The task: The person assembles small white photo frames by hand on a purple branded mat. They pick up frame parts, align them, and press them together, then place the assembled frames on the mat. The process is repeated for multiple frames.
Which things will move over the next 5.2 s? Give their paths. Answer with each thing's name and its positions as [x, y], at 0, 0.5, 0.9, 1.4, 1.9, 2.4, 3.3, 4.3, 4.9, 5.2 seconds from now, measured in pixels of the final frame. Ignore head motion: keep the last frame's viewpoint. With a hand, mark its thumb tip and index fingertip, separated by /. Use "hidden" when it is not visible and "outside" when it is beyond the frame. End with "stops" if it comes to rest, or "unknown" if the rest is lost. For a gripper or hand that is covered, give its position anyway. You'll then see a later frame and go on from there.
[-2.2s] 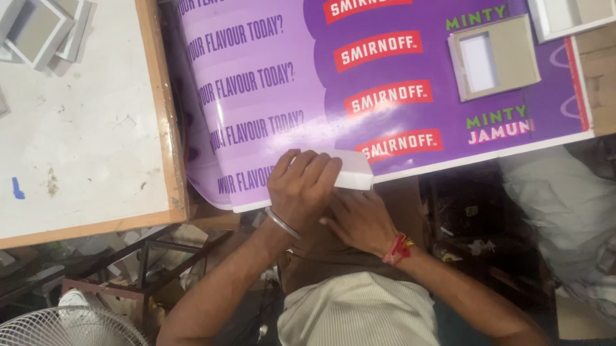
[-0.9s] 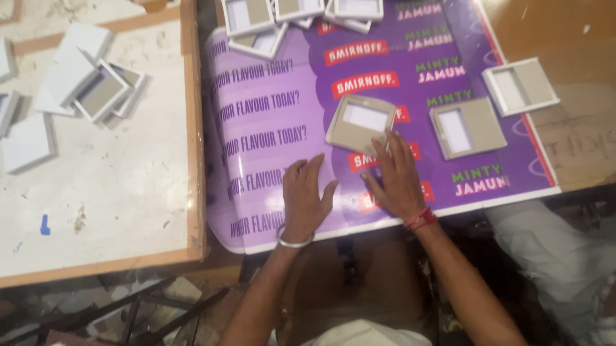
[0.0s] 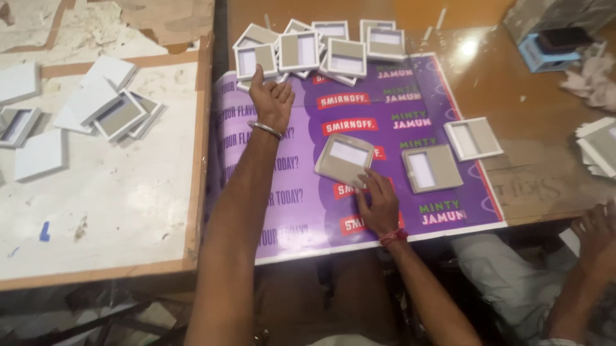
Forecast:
white frame with grey card insert: [345, 160] [345, 160] [345, 160] [345, 160] [345, 160] [353, 155] [361, 211] [356, 213] [354, 237] [343, 235]
left hand: [260, 72]/[274, 88] [327, 261]/[323, 232] [330, 234]/[326, 228] [330, 234]/[328, 225] [338, 250]/[337, 239] [330, 248]/[331, 236] [334, 229]/[310, 203] [336, 211]/[321, 185] [346, 244]/[332, 212] [366, 262]/[325, 223]
right hand: [359, 189]/[363, 176] [364, 195]/[372, 173] [365, 199]/[368, 179] [340, 201]/[316, 162] [295, 106]/[294, 70] [353, 208]/[350, 180] [370, 224]/[397, 194] [359, 221]/[379, 190] [348, 215]/[345, 214] [345, 235]/[343, 216]

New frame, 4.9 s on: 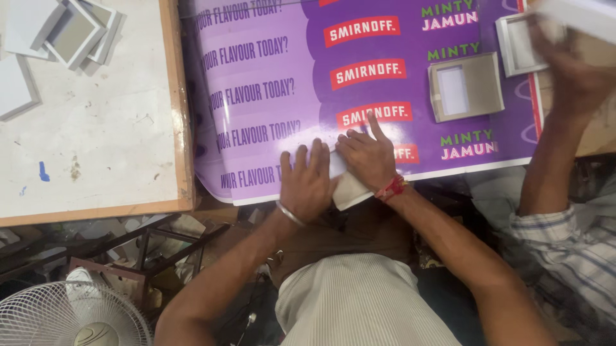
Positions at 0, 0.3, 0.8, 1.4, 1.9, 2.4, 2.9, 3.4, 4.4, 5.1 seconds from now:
white frame with grey card insert: [344, 179] [332, 177] [337, 176] [340, 160] [337, 168] [338, 167] [338, 165] [336, 167] [343, 165] [339, 156]
left hand: [338, 179]/[322, 145] [358, 199]/[314, 157] [358, 192]/[328, 147] [333, 182]/[305, 154] [320, 155]/[333, 120] [339, 168]/[308, 142] [343, 173]/[329, 141] [324, 175]/[295, 146] [313, 173]/[304, 166] [329, 186]/[309, 134]
right hand: [343, 144]/[339, 143] [338, 168]/[336, 147] [343, 176]/[338, 145] [352, 197]/[365, 168] [357, 196]/[334, 139] [355, 186]/[334, 148] [350, 190]/[347, 150] [351, 179]/[386, 134] [346, 194]/[367, 139] [340, 191]/[335, 156]

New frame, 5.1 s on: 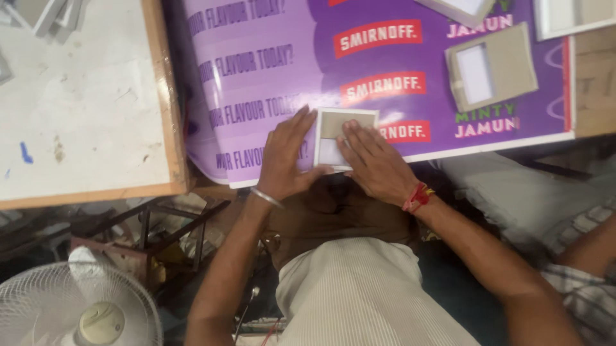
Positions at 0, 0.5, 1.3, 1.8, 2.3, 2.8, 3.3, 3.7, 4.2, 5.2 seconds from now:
white frame with grey card insert: [346, 139] [354, 146] [375, 160] [395, 167] [489, 204] [497, 199] [492, 192] [481, 193] [476, 194] outside
left hand: [335, 171]/[314, 115] [341, 182]/[327, 113] [356, 172]/[335, 151] [359, 173]/[357, 151] [429, 219]/[444, 216] [445, 216]/[469, 214] [424, 222]/[452, 219] [421, 228]/[438, 220] [421, 228]/[435, 216] [360, 109]/[347, 61]
right hand: [347, 175]/[343, 138] [313, 125]/[322, 66] [394, 166]/[404, 141] [404, 172]/[422, 150] [474, 189]/[485, 165] [487, 184]/[474, 168] [479, 181]/[466, 175] [462, 175]/[452, 168] [461, 174]/[450, 168] [476, 161]/[467, 125]

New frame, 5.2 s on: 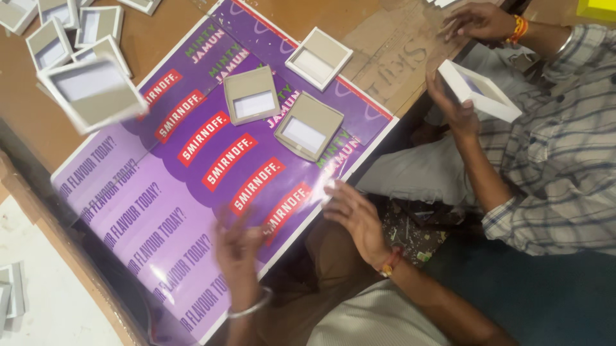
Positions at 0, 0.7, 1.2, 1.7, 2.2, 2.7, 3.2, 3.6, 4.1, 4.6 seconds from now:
white frame with grey card insert: [478, 91] [478, 91] [478, 91] [478, 91] [478, 91] [478, 91] [478, 91] [478, 91] [478, 91] [199, 182]
left hand: [251, 230]/[223, 207] [274, 225]/[270, 216] [275, 223]/[271, 215] [274, 223]/[269, 214] [275, 223]/[271, 214] [275, 224]/[270, 215] [275, 222]/[271, 214] [274, 226]/[270, 219] [210, 234]/[208, 230] [210, 234]/[207, 231]
right hand: [355, 200]/[335, 179] [341, 171]/[316, 161] [340, 171]/[315, 160] [338, 173]/[313, 159] [338, 174]/[317, 159] [339, 176]/[319, 160] [339, 179]/[318, 165] [313, 194]/[303, 176] [223, 195]/[213, 156] [208, 186]/[186, 166]

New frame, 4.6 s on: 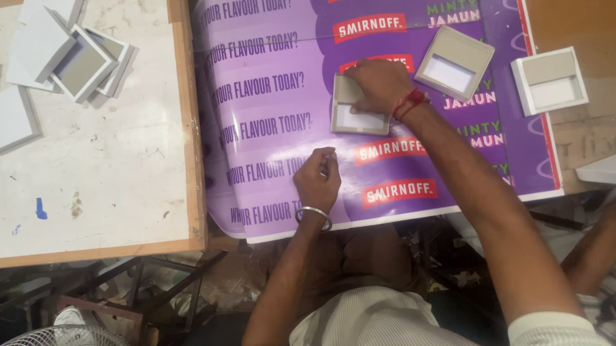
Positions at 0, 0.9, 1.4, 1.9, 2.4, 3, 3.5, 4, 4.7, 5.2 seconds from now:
white frame with grey card insert: [361, 104] [357, 211] [363, 212] [359, 202] [359, 199] [368, 204] [353, 202] [353, 203] [351, 199] [347, 195]
left hand: [333, 156]/[332, 151] [352, 203]/[346, 169] [362, 217]/[348, 170] [360, 218]/[343, 178] [361, 251]/[314, 228] [351, 196]/[357, 150] [353, 209]/[341, 174] [358, 200]/[349, 166] [355, 208]/[348, 168] [335, 200]/[302, 167]
right hand: [354, 112]/[348, 79] [359, 192]/[352, 170] [358, 194]/[347, 171] [361, 198]/[362, 176] [362, 206]/[379, 183] [362, 231]/[363, 180] [359, 222]/[352, 178] [362, 216]/[357, 180] [368, 218]/[362, 183] [364, 252]/[360, 184]

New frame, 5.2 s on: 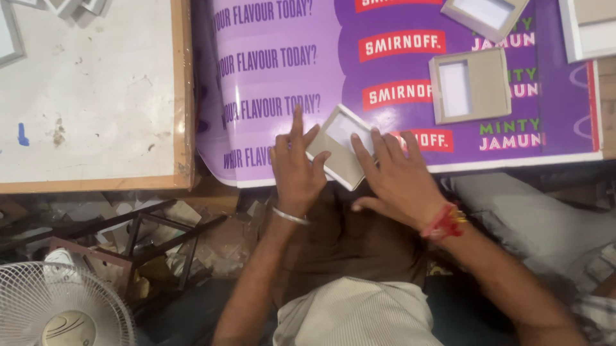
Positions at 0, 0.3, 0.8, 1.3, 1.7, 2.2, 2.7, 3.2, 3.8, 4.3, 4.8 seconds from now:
white frame with grey card insert: [344, 147] [352, 156] [345, 157] [356, 159] [346, 150] [350, 160] [347, 160] [353, 159] hidden hidden hidden
white frame with grey card insert: [470, 86] [470, 86] [470, 86] [470, 86] [470, 86] [470, 86] [470, 86] [470, 86] [470, 86] [435, 115] [373, 157]
left hand: [331, 153]/[298, 111] [334, 145]/[352, 95] [370, 173]/[329, 120] [335, 196]/[311, 173] [341, 150]/[314, 100] [349, 162]/[336, 123] [367, 172]/[346, 125] [346, 194]/[332, 123] [357, 165]/[338, 96] [355, 147]/[333, 97] [367, 171]/[355, 120]
right hand: [356, 210]/[358, 135] [379, 189]/[351, 111] [353, 176]/[350, 128] [362, 160]/[366, 127] [347, 212]/[356, 177] [362, 188]/[348, 125] [358, 180]/[355, 128] [346, 192]/[353, 134] [371, 154]/[386, 132] [435, 125]/[450, 88] [372, 153]/[363, 129]

